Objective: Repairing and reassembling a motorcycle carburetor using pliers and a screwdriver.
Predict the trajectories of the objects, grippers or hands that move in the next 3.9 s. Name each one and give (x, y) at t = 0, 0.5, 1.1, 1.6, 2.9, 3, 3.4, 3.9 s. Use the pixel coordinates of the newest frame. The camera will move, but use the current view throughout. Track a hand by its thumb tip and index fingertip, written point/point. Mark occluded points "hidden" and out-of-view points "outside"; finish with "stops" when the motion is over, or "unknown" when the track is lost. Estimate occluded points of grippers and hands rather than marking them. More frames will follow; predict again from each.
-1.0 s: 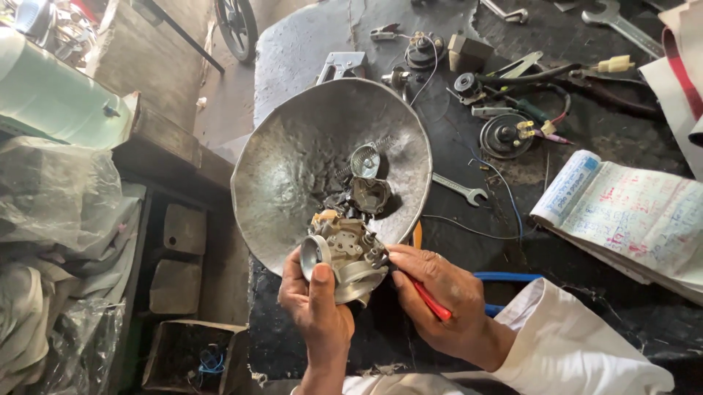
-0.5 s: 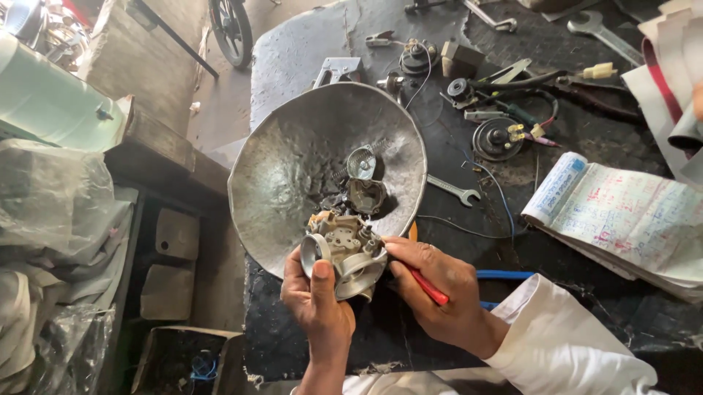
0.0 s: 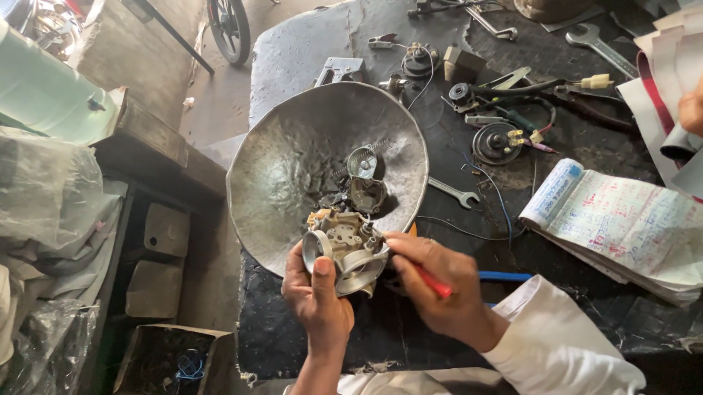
metal carburetor body: (345, 251) (342, 254) (349, 255) (313, 260) (312, 268) (314, 267) (324, 270) (313, 265)
red-handled screwdriver: (415, 267) (415, 268) (399, 274) (417, 268) (399, 259) (403, 253) (411, 239) (436, 244)
left hand: (323, 265)/(323, 238) (313, 270)/(318, 240) (307, 263)/(330, 239) (285, 266)/(285, 235) (325, 275)/(287, 239) (326, 276)/(289, 238) (333, 278)/(294, 241) (304, 273)/(279, 242)
right hand: (399, 260)/(395, 240) (399, 260)/(391, 243) (390, 269)/(389, 246) (411, 267)/(404, 255) (387, 248)/(380, 251) (394, 241)/(382, 249) (412, 221)/(398, 239) (461, 208)/(435, 238)

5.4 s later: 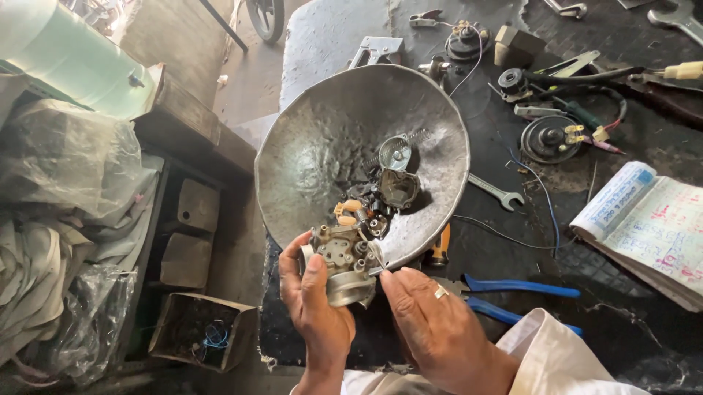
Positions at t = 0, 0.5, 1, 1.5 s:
right hand: (401, 305)/(389, 272) (401, 296)/(395, 272) (398, 296)/(388, 270) (394, 292)/(385, 270)

